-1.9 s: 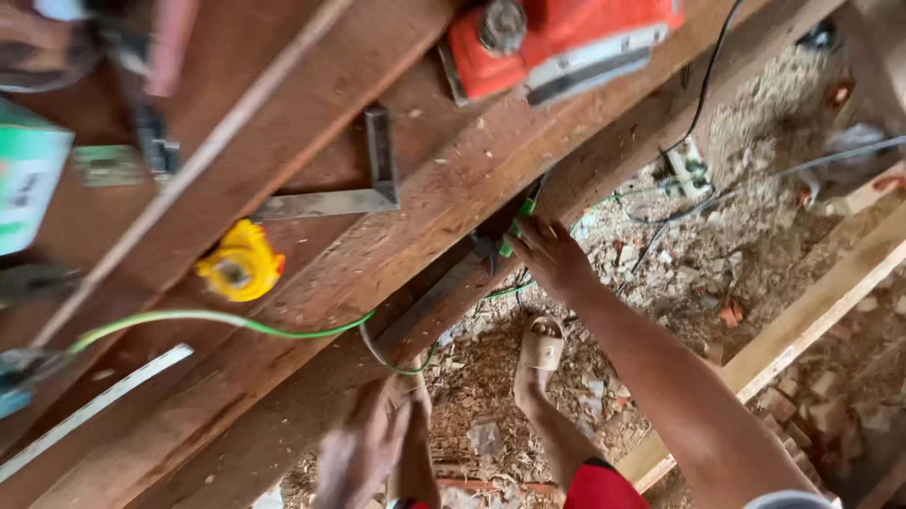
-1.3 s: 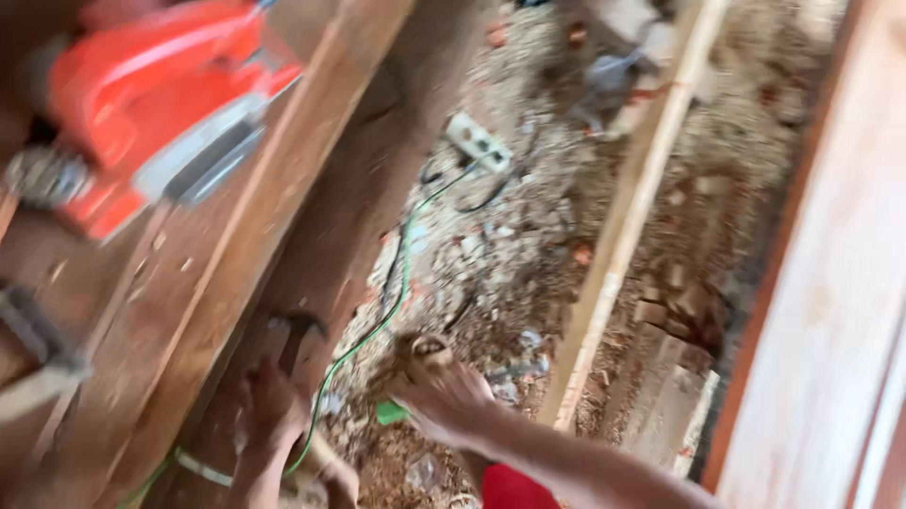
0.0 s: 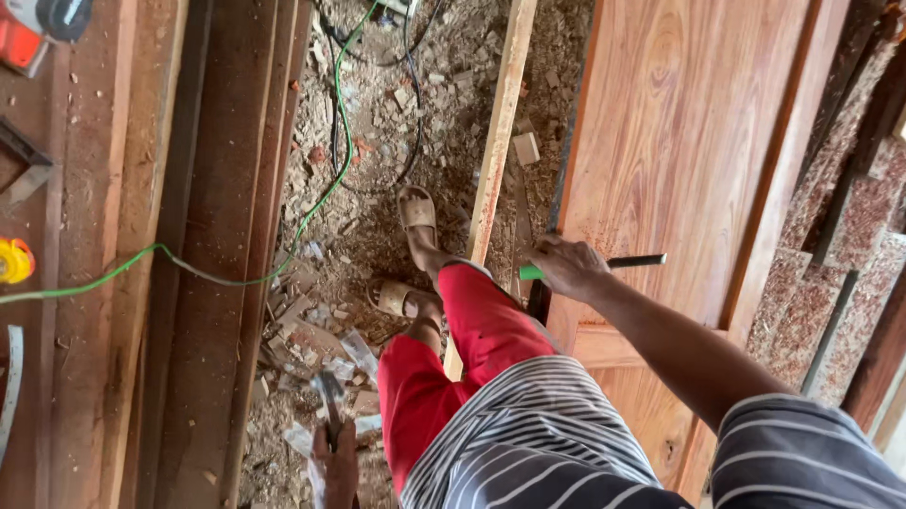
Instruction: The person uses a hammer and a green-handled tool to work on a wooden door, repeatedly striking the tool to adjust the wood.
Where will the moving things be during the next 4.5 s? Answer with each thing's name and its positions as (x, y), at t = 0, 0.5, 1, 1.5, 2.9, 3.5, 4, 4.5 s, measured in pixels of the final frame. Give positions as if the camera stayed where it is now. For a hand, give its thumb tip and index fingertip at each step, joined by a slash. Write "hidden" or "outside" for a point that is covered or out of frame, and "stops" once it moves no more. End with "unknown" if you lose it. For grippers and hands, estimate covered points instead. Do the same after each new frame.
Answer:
claw hammer: (333, 421) (359, 418) outside (404, 458) (486, 449) (502, 465) (518, 472) (513, 464)
green-handled chisel: (573, 267) (571, 256) (636, 218) (608, 315) (651, 225) (657, 227) (624, 222) (622, 224)
left hand: (350, 422)/(348, 428) (374, 417)/(376, 415) outside (422, 454)/(422, 447) (512, 457)/(502, 431) (528, 480)/(516, 452) (548, 490)/(518, 437) (544, 484)/(509, 433)
right hand: (551, 267)/(522, 250) (544, 268)/(524, 247) (622, 223)/(622, 206) (593, 334)/(614, 313) (674, 210)/(645, 194) (645, 226)/(635, 205) (599, 221)/(605, 231) (594, 222)/(605, 234)

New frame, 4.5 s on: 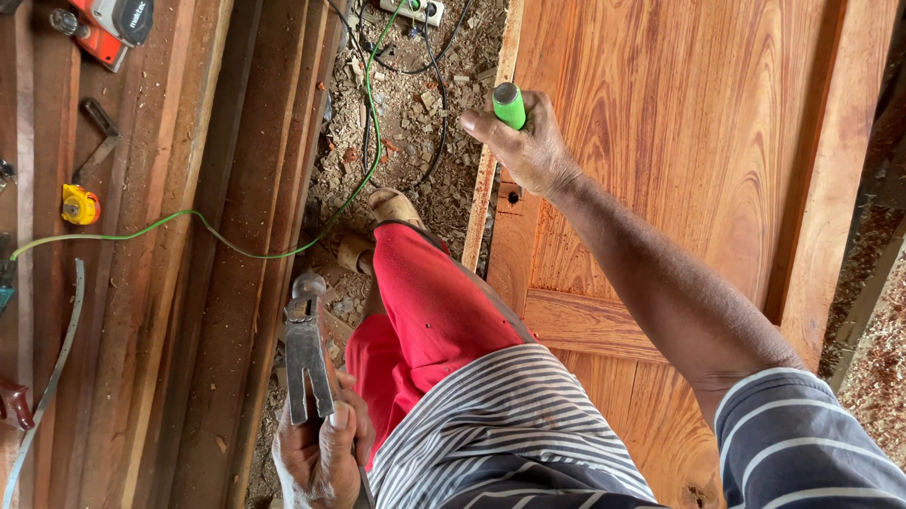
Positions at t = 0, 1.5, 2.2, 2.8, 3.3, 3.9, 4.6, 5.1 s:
claw hammer: (314, 379) (497, 163) (367, 268) (388, 257) (500, 161) (347, 256) (383, 243) (502, 155)
green-handled chisel: (510, 124) (543, 161) (526, 125) (527, 134) (528, 161) (528, 132) (524, 146) (519, 155)
left hand: (341, 410)/(334, 352) (485, 203)/(475, 154) (377, 312)/(355, 262) (398, 300)/(389, 272) (484, 228)/(477, 176) (361, 297)/(335, 248) (398, 283)/(379, 245) (504, 190)/(488, 160)
right hand: (468, 119)/(494, 140) (519, 170)/(514, 157) (479, 117)/(509, 142) (482, 127)/(513, 153) (485, 158)/(506, 166) (481, 130)/(506, 152) (484, 141)/(505, 162) (496, 157)/(508, 163)

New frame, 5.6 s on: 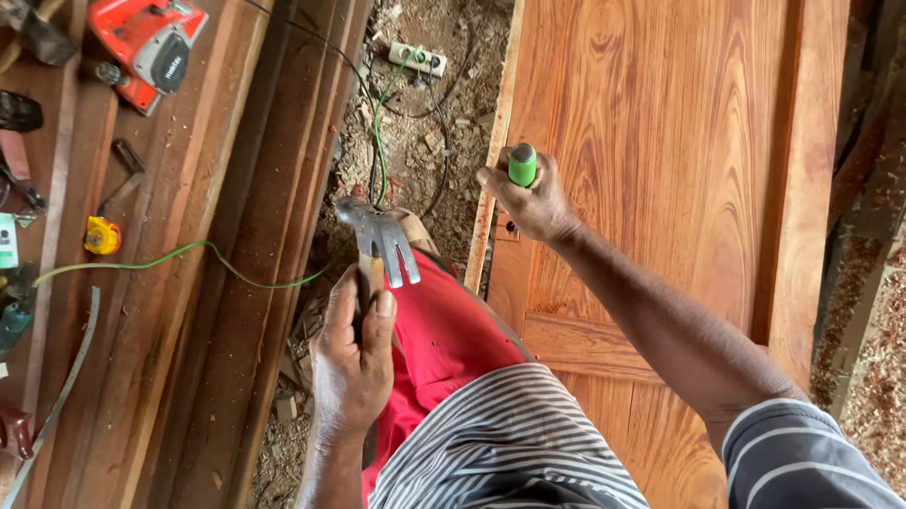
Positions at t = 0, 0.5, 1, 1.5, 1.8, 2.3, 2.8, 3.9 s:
claw hammer: (372, 269) (388, 273) (37, 374) (390, 275) (373, 285) (385, 283) (82, 262) (351, 319)
green-handled chisel: (521, 175) (521, 182) (512, 208) (522, 168) (521, 157) (518, 160) (515, 179) (526, 169)
left hand: (385, 302)/(365, 261) (398, 307)/(379, 268) (322, 309)/(292, 279) (402, 307)/(380, 263) (385, 318)/(360, 274) (397, 312)/(371, 267) (381, 284)/(375, 261) (367, 351)/(349, 318)
right hand: (483, 174)/(515, 190) (482, 179)/(511, 198) (482, 208)/(499, 221) (484, 167)/(499, 182) (485, 155)/(505, 171) (481, 158)/(505, 174) (481, 176)/(484, 184) (489, 170)/(500, 178)

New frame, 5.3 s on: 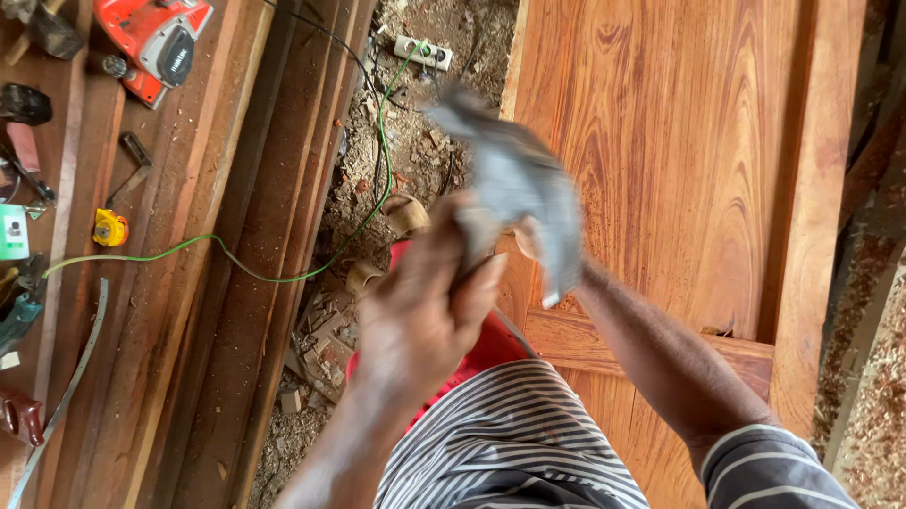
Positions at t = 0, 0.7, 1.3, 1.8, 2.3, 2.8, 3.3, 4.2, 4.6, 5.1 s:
claw hammer: (488, 212) (397, 226) (343, 326) (337, 335) (341, 343) (338, 332) (339, 256) (367, 253) (275, 321) (315, 321)
green-handled chisel: hidden (522, 195) (407, 168) (389, 214) (407, 225) (411, 222) (416, 229) (429, 225) (411, 173) (416, 201)
left hand: (483, 275)/(456, 213) (416, 277)/(387, 238) (341, 339)/(358, 333) (340, 340)/(356, 338) (345, 348)/(361, 343) (343, 339)/(356, 336) (332, 267)/(347, 261) (361, 261)/(374, 261) (273, 323)/(292, 324) (318, 321)/(335, 315)
right hand: (545, 186)/(505, 197) (503, 211)/(491, 204) (384, 153)/(394, 176) (368, 226)/(394, 235) (382, 241)/(400, 254) (394, 241)/(423, 239) (399, 239)/(432, 247) (414, 251)/(436, 248) (398, 194)/(417, 197) (400, 227)/(424, 219)

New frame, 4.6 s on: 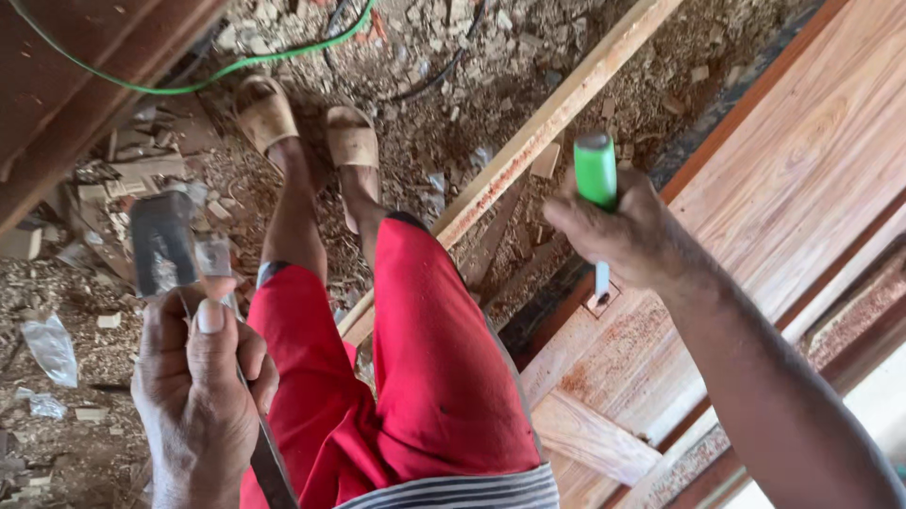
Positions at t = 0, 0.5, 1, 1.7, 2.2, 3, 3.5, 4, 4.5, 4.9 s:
claw hammer: (205, 290) (276, 297) (285, 291) (285, 251) (378, 185) (458, 197) (198, 253) (274, 275) (275, 284) (272, 272)
green-handled chisel: (597, 201) (528, 200) (525, 200) (528, 200) (535, 198) (541, 212) (620, 297) (665, 290) (561, 217) (548, 220)
left hand: (215, 307)/(233, 295) (294, 313)/(307, 290) (305, 310)/(317, 286) (305, 271)/(319, 258) (406, 219)/(423, 199) (439, 248)/(453, 228) (208, 269)/(237, 253) (285, 299)/(304, 275) (298, 304)/(310, 271) (298, 295)/(312, 258)
right hand: (558, 216)/(568, 228) (480, 216)/(519, 230) (481, 216)/(522, 225) (483, 215)/(515, 231) (494, 211)/(518, 223) (498, 232)/(518, 245) (581, 316)/(597, 280) (629, 289)/(627, 287) (510, 222)/(541, 244) (502, 226)/(519, 242)

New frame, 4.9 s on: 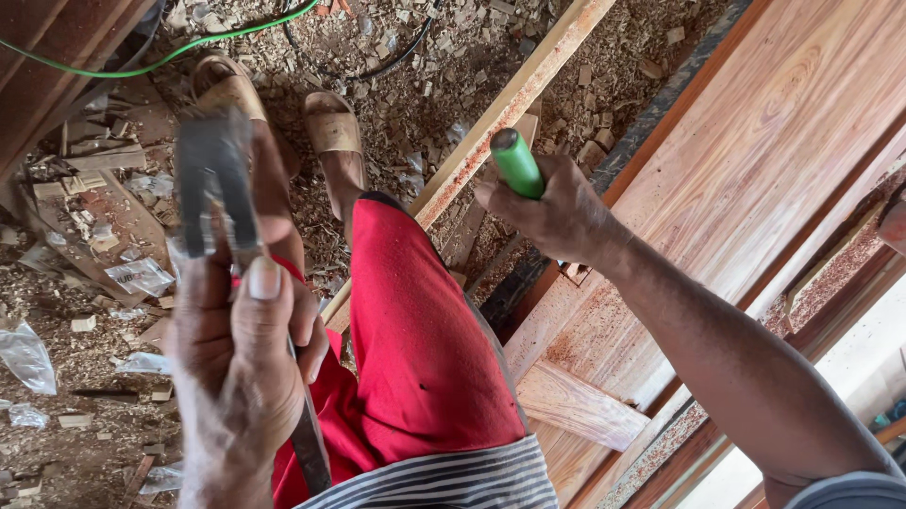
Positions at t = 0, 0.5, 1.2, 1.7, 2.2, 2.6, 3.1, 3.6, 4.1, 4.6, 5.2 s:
claw hammer: (234, 243) (157, 129) (112, 246) (174, 243) (194, 106) (50, 27) (78, 201) (131, 119) (255, 147) (187, 133) (320, 181)
green-handled chisel: (528, 185) (509, 200) (657, 211) (577, 179) (544, 189) (522, 174) (591, 158) (557, 167) (540, 182) (539, 165) (542, 200)
left hand: (263, 265)/(278, 229) (299, 216)/(306, 182) (132, 264)/(160, 243) (202, 269)/(220, 242) (310, 218)/(297, 172) (211, 127)/(215, 72) outside (164, 154)/(192, 128) (332, 202)/(360, 184) (230, 176)/(256, 148) (387, 232)/(375, 185)
right hand: (481, 194)/(499, 210) (470, 215)/(492, 219) (607, 206)/(629, 233) (521, 171)/(550, 199) (496, 197)/(510, 203) (478, 188)/(503, 202) (522, 165)/(534, 175) (502, 175)/(530, 190) (491, 194)/(529, 198) (488, 173)/(520, 194) (498, 208)/(527, 220)

